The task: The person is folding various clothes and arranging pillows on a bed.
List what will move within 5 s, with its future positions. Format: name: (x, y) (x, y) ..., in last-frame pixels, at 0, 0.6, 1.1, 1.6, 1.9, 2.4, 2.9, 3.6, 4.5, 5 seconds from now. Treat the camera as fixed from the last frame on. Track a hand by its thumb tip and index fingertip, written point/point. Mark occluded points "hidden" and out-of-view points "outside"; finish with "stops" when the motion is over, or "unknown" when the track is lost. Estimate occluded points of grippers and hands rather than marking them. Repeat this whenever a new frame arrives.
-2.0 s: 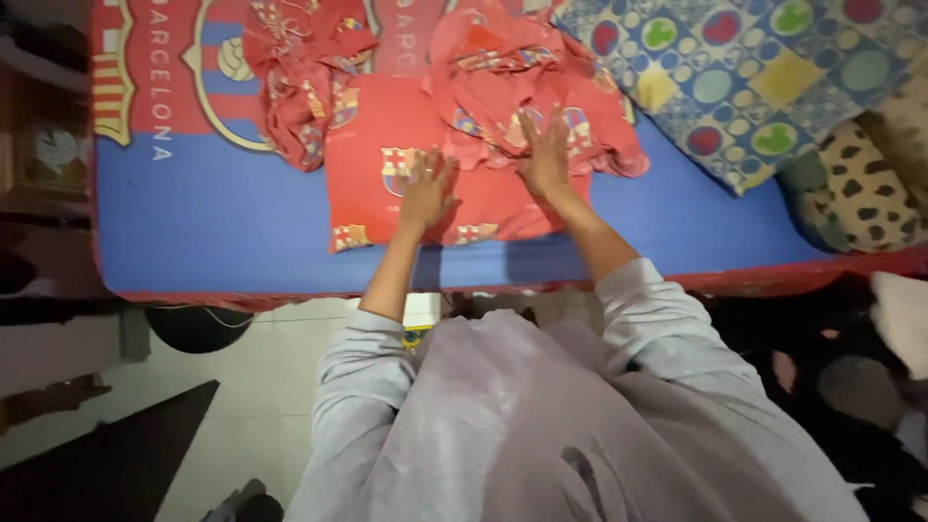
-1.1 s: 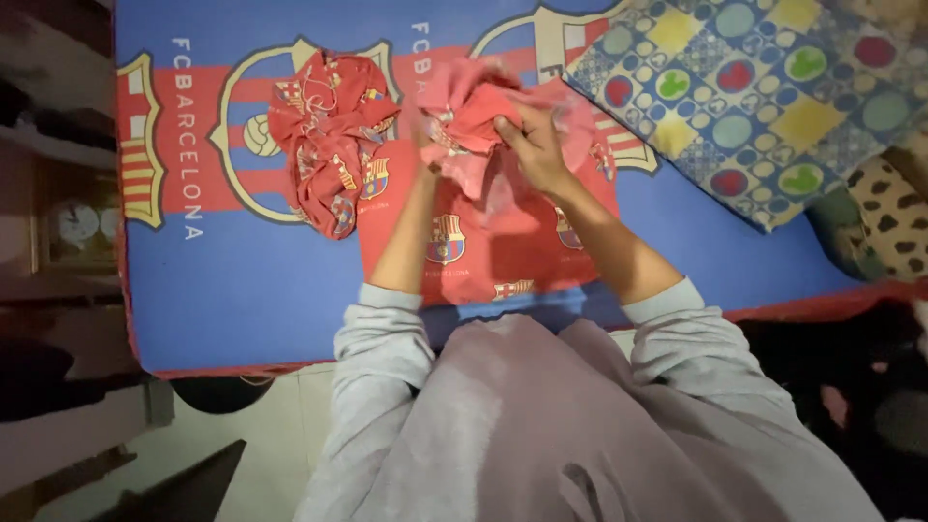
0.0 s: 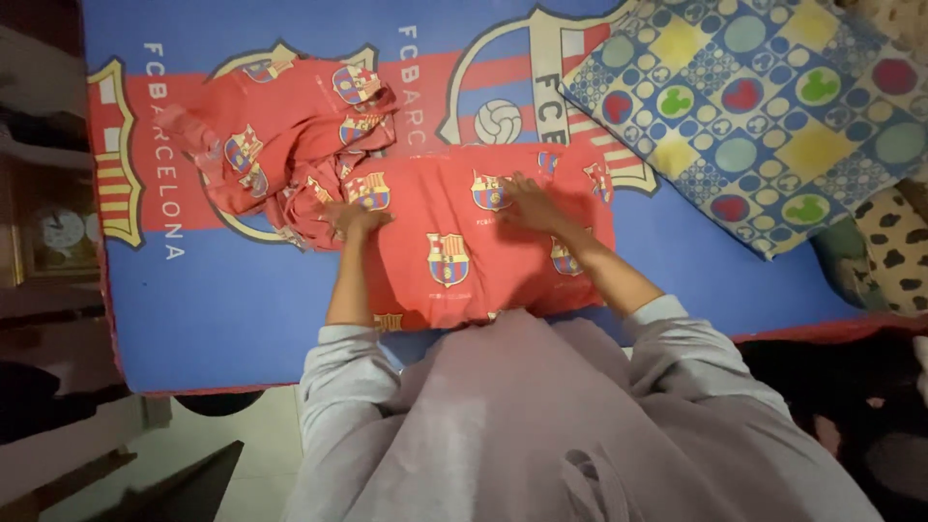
red crest-print pillowcase: (478, 235) (499, 232) (500, 233) (512, 233) (490, 219) (414, 110) (499, 140) (515, 141) (585, 133) (579, 153)
yellow patterned pillow: hidden hidden hidden hidden hidden (181, 72) (382, 77) (382, 72) (525, 94) (514, 136)
left hand: (392, 213)/(345, 204) (462, 182)/(414, 128) (436, 179)/(412, 131) (503, 194)/(497, 158) (424, 136)/(458, 137) (304, 156)/(316, 135) (476, 191)/(458, 150) (402, 169)/(364, 156) (548, 232)/(554, 219) (482, 118)/(469, 81)
right hand: (499, 220)/(498, 176) (461, 195)/(473, 142) (505, 175)/(496, 170) (509, 150)/(502, 124) (477, 100)/(454, 70) (536, 15)/outside (608, 97)/(598, 70) (550, 171)/(571, 133) (519, 91)/(542, 42) (542, 101)/(532, 88)

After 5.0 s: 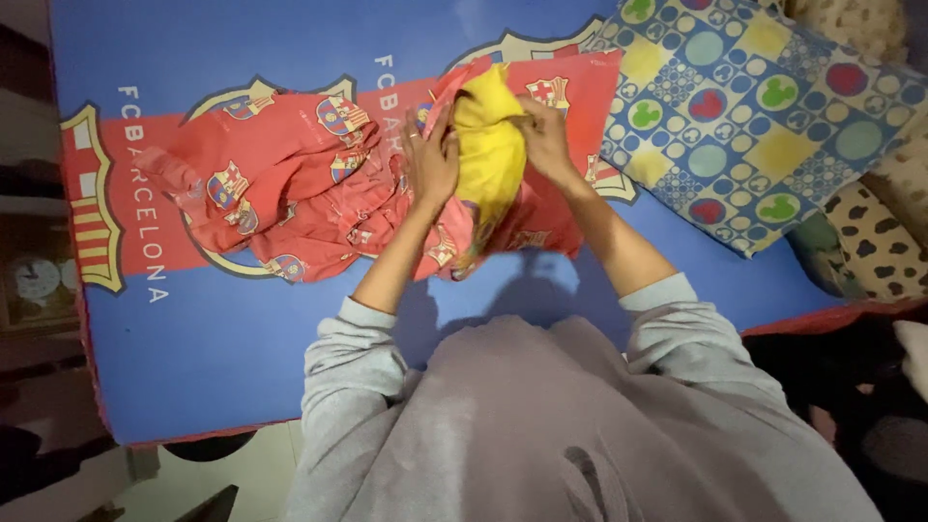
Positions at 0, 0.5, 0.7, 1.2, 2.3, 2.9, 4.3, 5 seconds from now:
red crest-print pillowcase: (544, 167) (553, 214) (555, 209) (524, 174) (500, 194) (481, 172) (496, 161) (514, 185)
yellow patterned pillow: (487, 152) (526, 127) (518, 127) (469, 129) (393, 176) (366, 153) (347, 163) (363, 178)
left hand: (456, 136)/(441, 102) (404, 194)/(412, 167) (435, 162)/(433, 147) (459, 140)/(460, 104) (301, 146)/(295, 137) (372, 197)/(324, 185) (285, 203)/(268, 197) (432, 167)/(410, 123)
right hand: (512, 118)/(501, 107) (608, 40)/(603, 29) (592, 44)/(586, 34) (503, 93)/(500, 53) (562, 126)/(566, 126) (472, 223)/(459, 176) (596, 201)/(580, 185) (485, 176)/(491, 123)

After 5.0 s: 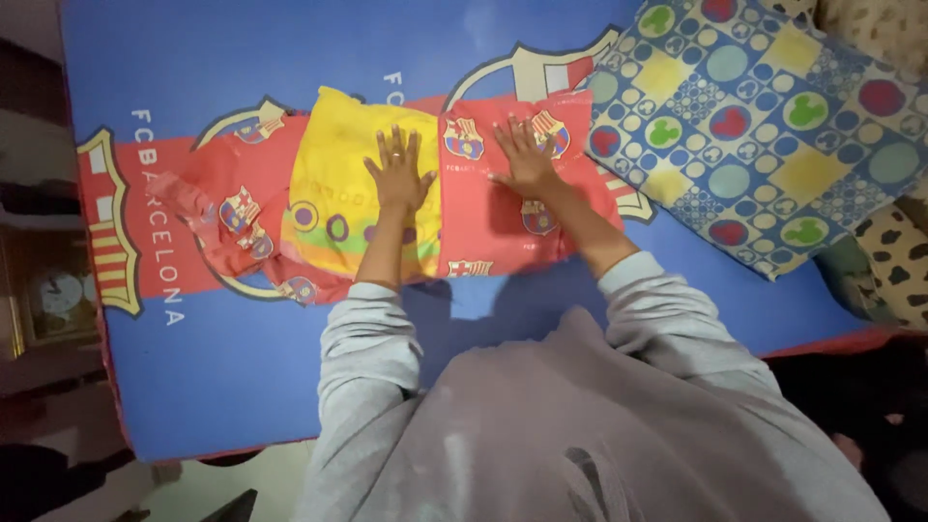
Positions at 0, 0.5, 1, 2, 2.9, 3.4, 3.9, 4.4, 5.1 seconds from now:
red crest-print pillowcase: (519, 188) (520, 197) (520, 192) (533, 198) (508, 195) (509, 166) (510, 184) (497, 189) (505, 192)
yellow patterned pillow: (365, 186) (364, 196) (374, 189) (387, 180) (371, 196) (358, 200) (373, 196) (368, 197) (383, 184)
left hand: (435, 172)/(412, 128) (407, 183)/(406, 169) (386, 181)/(391, 179) (480, 180)/(457, 93) (421, 189)/(409, 146) (381, 178)/(368, 172) (406, 185)/(402, 173) (394, 194)/(393, 181) (400, 181)/(384, 150)
right hand: (490, 179)/(494, 126) (514, 164)/(492, 144) (538, 151)/(525, 125) (555, 206)/(537, 186) (503, 120)/(506, 116) (621, 66)/(622, 67) (463, 148)/(458, 108) (481, 114)/(491, 115) (542, 123)/(546, 124)

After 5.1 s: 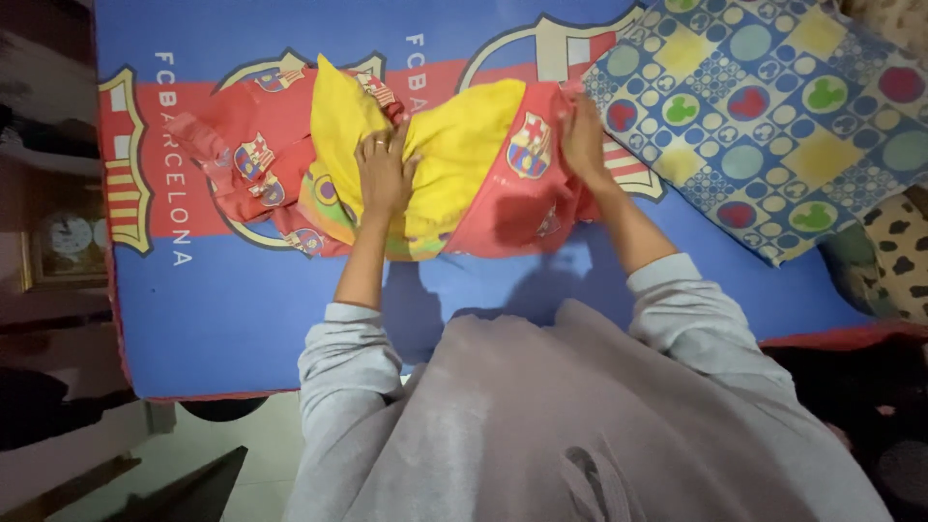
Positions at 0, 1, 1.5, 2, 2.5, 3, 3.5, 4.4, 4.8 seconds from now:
red crest-print pillowcase: (525, 177) (527, 155) (561, 164) (568, 195) (568, 195) (568, 195) (568, 195) (568, 195) (532, 182)
yellow patterned pillow: (403, 160) (405, 123) (422, 134) (426, 154) (450, 155) (600, 174) (861, 117) (851, 86) (828, 121)
left hand: (421, 158)/(406, 124) (388, 140)/(389, 130) (373, 116)/(378, 110) (413, 206)/(408, 191) (380, 203)/(366, 213) (439, 104)/(452, 98) outside (694, 125)/(683, 71) (546, 209)/(527, 174)
right hand: (569, 108)/(573, 109) (532, 182)/(514, 161) (574, 182)/(579, 160) (498, 183)/(552, 165) (539, 121)/(535, 119) (730, 175)/(737, 158) outside (798, 153)/(843, 115) (726, 191)/(780, 149)

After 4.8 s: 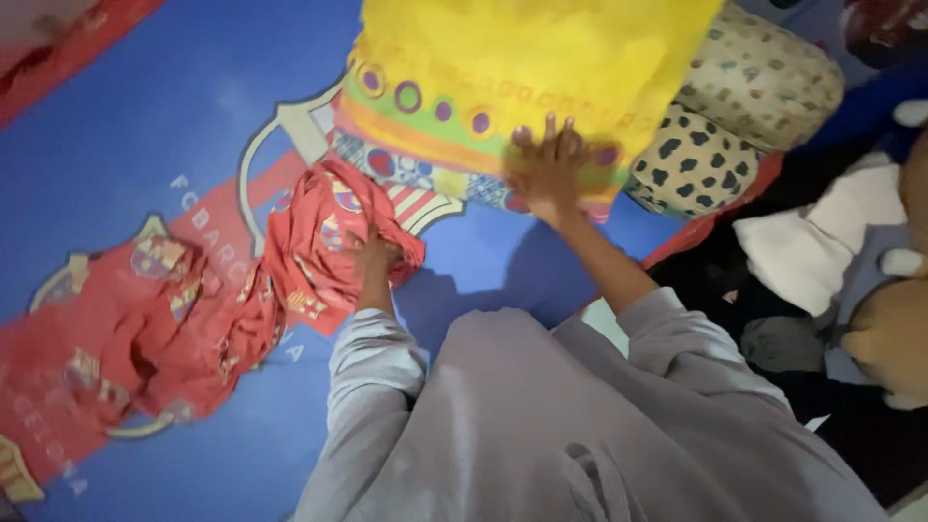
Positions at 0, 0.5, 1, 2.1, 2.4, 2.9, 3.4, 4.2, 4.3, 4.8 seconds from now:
red crest-print pillowcase: (334, 239) (256, 266) (63, 325) hidden hidden hidden hidden hidden hidden hidden
tan plush toy: (896, 297) (896, 297) (896, 297) (896, 297) (896, 297) (896, 297) outside (640, 31) (588, 39) (561, 33)
left hand: (399, 247)/(369, 223) (227, 272)/(239, 273) (177, 303)/(145, 298) (664, 253)/(678, 221) (735, 268)/(755, 236) (826, 194)/(896, 141) (851, 131)/(911, 122) outside outside (527, 64)/outside
right hand: (505, 176)/(521, 125) (389, 252)/(364, 213) (338, 260)/(311, 220) (754, 276)/(825, 257) (810, 288)/(891, 272) (859, 246)/outside (833, 276)/(871, 264) unknown

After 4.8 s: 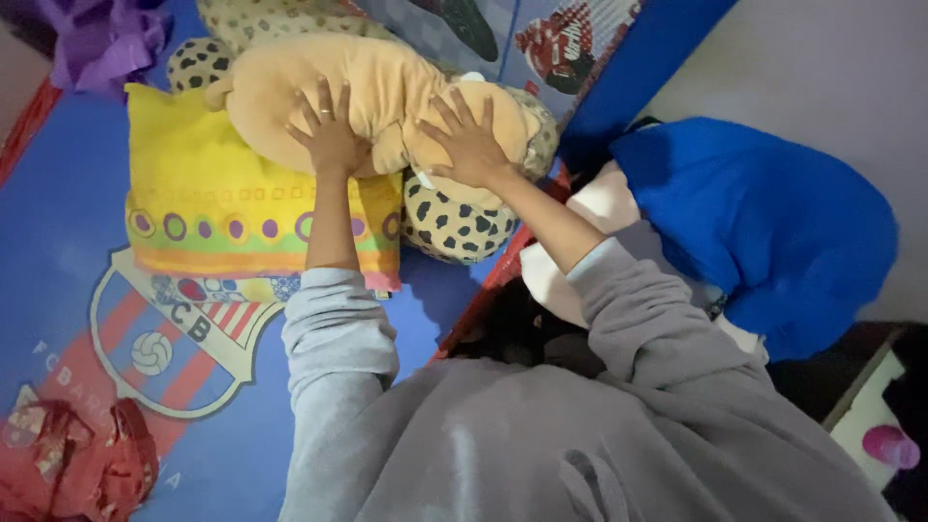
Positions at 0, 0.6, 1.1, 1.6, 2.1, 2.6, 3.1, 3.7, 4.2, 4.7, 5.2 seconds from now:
tan plush toy: (370, 109) (381, 173) stops
blue cloth: (768, 225) (768, 225) (768, 225) (743, 192) (684, 238) (671, 231) (657, 241) (698, 237) (683, 242) (685, 253) (685, 253)
left hand: (371, 142)/(346, 84) (622, 211)/(644, 123) (718, 206)/(731, 134) (624, 174)/(666, 163) (535, 287)/(574, 287) (614, 128)/(565, 86) (613, 160)/(609, 126) (576, 89)/(584, 57) (639, 198)/(619, 156) (514, 205)/(493, 181) (370, 284)/(334, 284)
right hand: (434, 173)/(423, 121) (687, 186)/(761, 122) (748, 228)/(801, 181) (798, 263)/(813, 229) (720, 359)/(705, 327) (798, 192)/(831, 184) (743, 188)/(764, 170) (850, 171)/(865, 160) (678, 212)/(707, 178) (738, 239)/(771, 244) (490, 220)/(507, 172)

